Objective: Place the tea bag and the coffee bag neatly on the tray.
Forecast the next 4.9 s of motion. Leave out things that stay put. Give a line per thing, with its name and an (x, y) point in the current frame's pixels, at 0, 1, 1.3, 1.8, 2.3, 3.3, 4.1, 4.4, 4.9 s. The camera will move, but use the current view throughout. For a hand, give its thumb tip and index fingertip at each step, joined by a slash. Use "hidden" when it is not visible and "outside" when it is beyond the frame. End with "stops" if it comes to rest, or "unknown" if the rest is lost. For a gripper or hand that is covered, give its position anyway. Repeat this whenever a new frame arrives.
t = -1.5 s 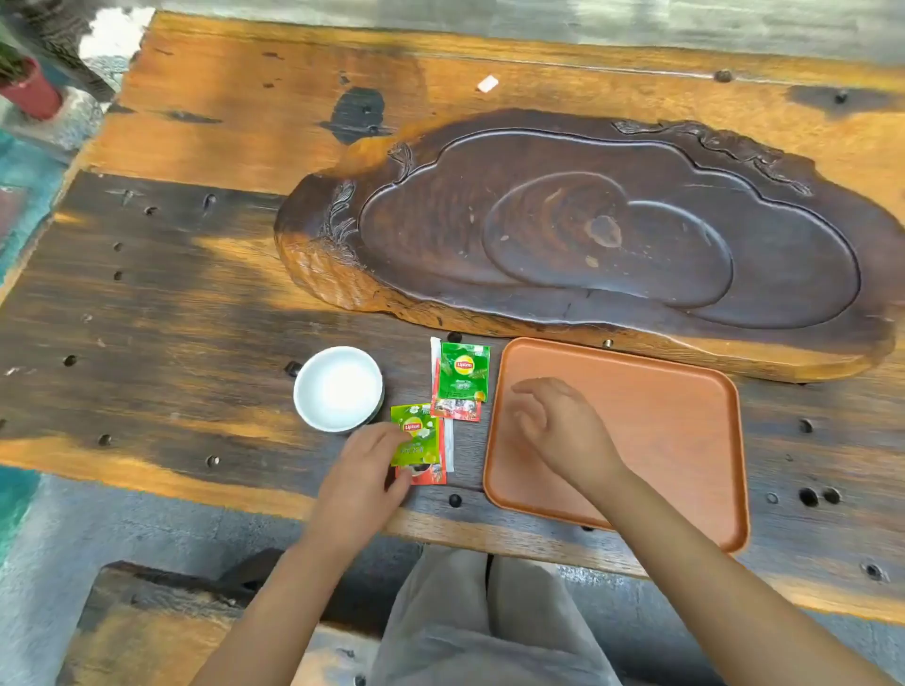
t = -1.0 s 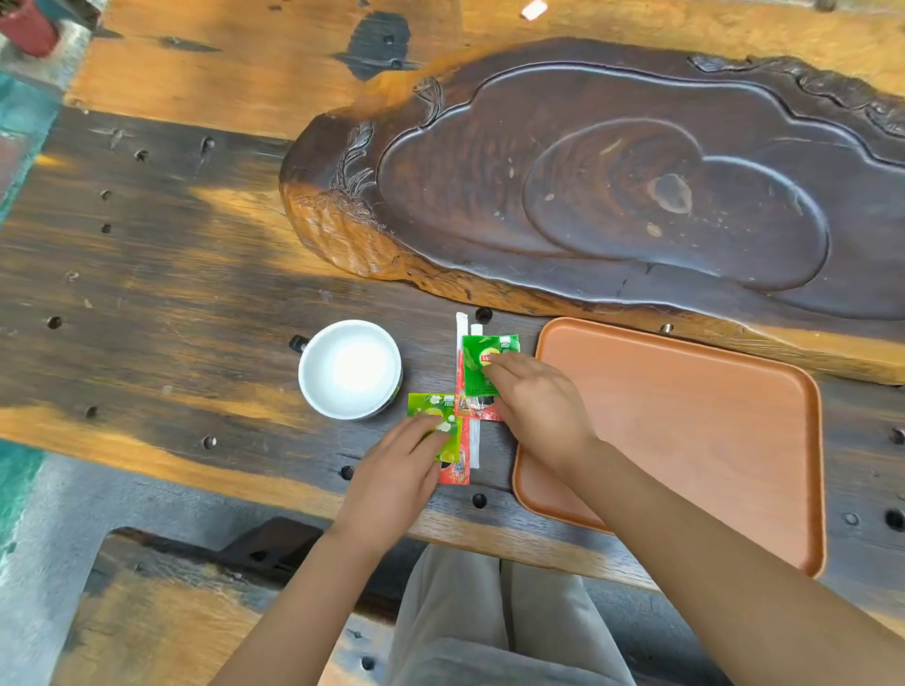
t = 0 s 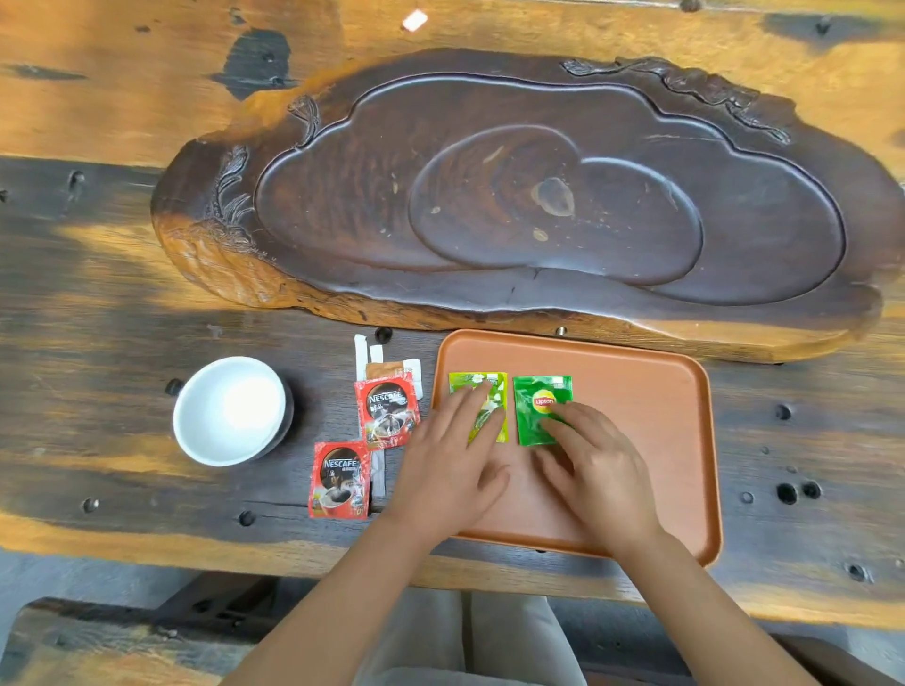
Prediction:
light green Lipton tea bag: (478, 405) (478, 366) stops
dark green Lipton tea bag: (543, 407) (543, 372) stops
red Nescafe coffee packet: (339, 480) (339, 480) (339, 480) (344, 481) (331, 479) (473, 443) (477, 436) (476, 436) (456, 446)
red Nescafe coffee packet: (387, 410) (387, 410) (387, 410) (388, 411) (391, 409) (539, 463) (538, 444) stops
left hand: (499, 459)/(493, 418) (506, 437)/(491, 388) (436, 435)/(432, 389) (339, 522)/(358, 463) (345, 518)/(346, 466) (481, 522)/(489, 470) (482, 510)/(493, 459) (483, 505)/(489, 452) (353, 520)/(336, 482)
right hand: (550, 442)/(548, 422) (528, 414)/(528, 389) (519, 403)/(521, 371) (419, 450)/(397, 406) (413, 442)/(405, 411) (540, 496)/(537, 467) (546, 479)/(534, 444) (538, 481)/(531, 447) (421, 425)/(412, 389)

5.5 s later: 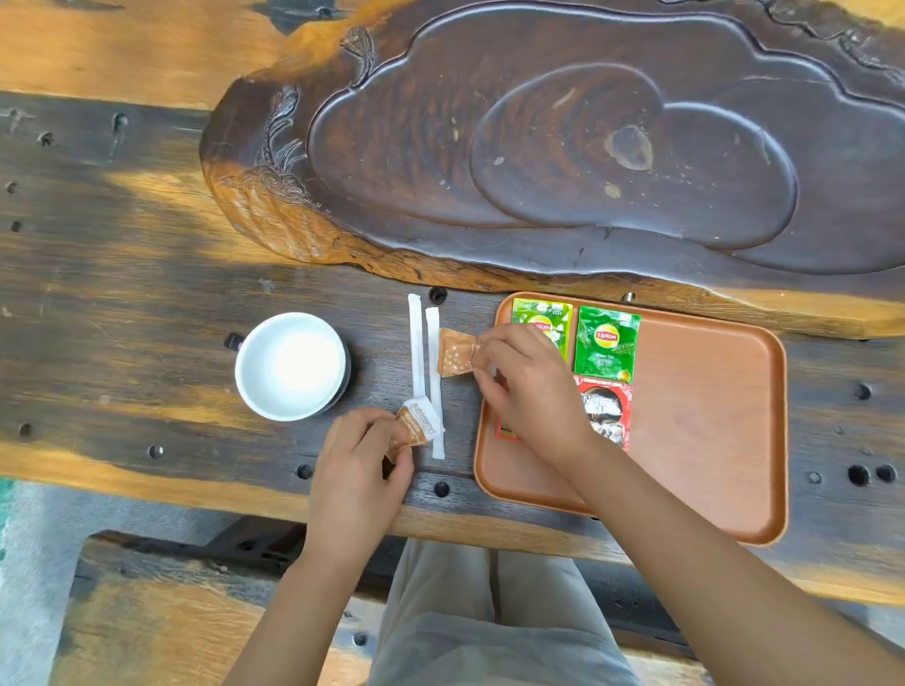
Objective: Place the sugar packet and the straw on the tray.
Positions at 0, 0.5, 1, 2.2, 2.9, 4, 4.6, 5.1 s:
brown sugar packet: (414, 424) (532, 471) (523, 467) hidden (544, 474) stops
brown sugar packet: (460, 352) (591, 482) (593, 477) (599, 489) stops
white paper-wrapped straw: (417, 362) (417, 362) (417, 362) (416, 365) (423, 354) (688, 414) (679, 415) (660, 415)
white paper-wrapped straw: (434, 383) (434, 383) (434, 383) (434, 380) (444, 379) (733, 418) (716, 422) (706, 422)
left hand: (401, 455)/(403, 440) (499, 485)/(516, 480) (527, 527)/(533, 484) (421, 384)/(406, 376) (410, 387)/(410, 389) (682, 423)/(690, 428) (686, 470)/(717, 388) (669, 480)/(683, 400)
right hand: (489, 365)/(488, 369) (613, 493)/(612, 500) (583, 535)/(574, 494) (441, 445)/(465, 418) (455, 390)/(457, 400) (726, 436)/(738, 454) (726, 460)/(716, 406) (723, 458)/(715, 406)

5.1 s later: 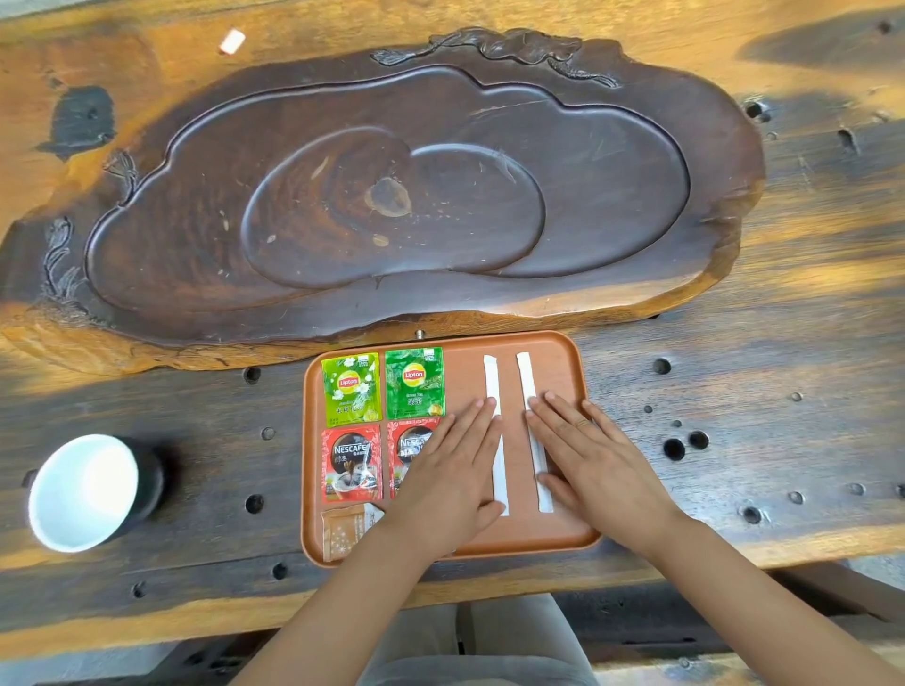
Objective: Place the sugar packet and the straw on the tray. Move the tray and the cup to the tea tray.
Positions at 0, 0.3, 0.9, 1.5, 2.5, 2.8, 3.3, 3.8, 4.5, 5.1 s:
white paper-wrapped straw: (496, 434) (497, 434) (417, 173) stops
white paper-wrapped straw: (534, 431) (535, 432) (453, 168) stops
orange-brown plastic tray: (448, 447) (448, 447) (449, 450) (426, 462) (370, 189) (375, 190) (381, 192) (375, 189) (384, 186) (384, 186)
cup with white interior and dark handle: (89, 492) (89, 492) (89, 492) (89, 492) (89, 492) (89, 492) (89, 492) (89, 492) (67, 484) (113, 490)
left hand: (499, 502)/(499, 418) (506, 498)/(497, 417) (304, 473)/(295, 457) (259, 516)/(272, 487) (207, 228)/(238, 213) (218, 223)/(247, 206) (231, 228)/(245, 205) (218, 240)/(229, 227) (94, 452)/(107, 439) (40, 500)/(50, 485)
right hand: (541, 468)/(536, 415) (539, 465)/(533, 408) (580, 446)/(594, 392) (588, 450)/(568, 397) (513, 169)/(500, 135) (514, 172)/(499, 137) (520, 172)/(502, 132) (513, 198)/(521, 167) (341, 436)/(317, 399) (310, 429)/(304, 392)

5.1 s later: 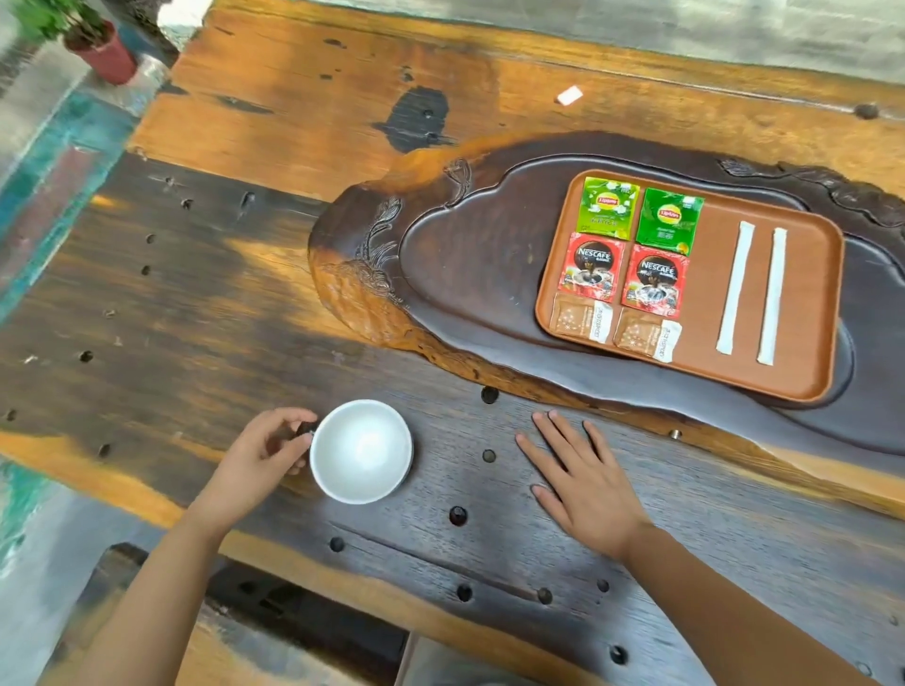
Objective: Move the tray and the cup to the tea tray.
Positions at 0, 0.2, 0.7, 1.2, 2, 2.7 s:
cup with white interior and dark handle: (361, 451) (373, 446) (400, 343) (497, 211) (510, 216) (510, 217)
left hand: (308, 433)/(318, 424) (319, 447)/(329, 450) (340, 346)/(344, 349) (437, 212)/(442, 211) (454, 207)/(463, 206) (458, 376)/(459, 360)

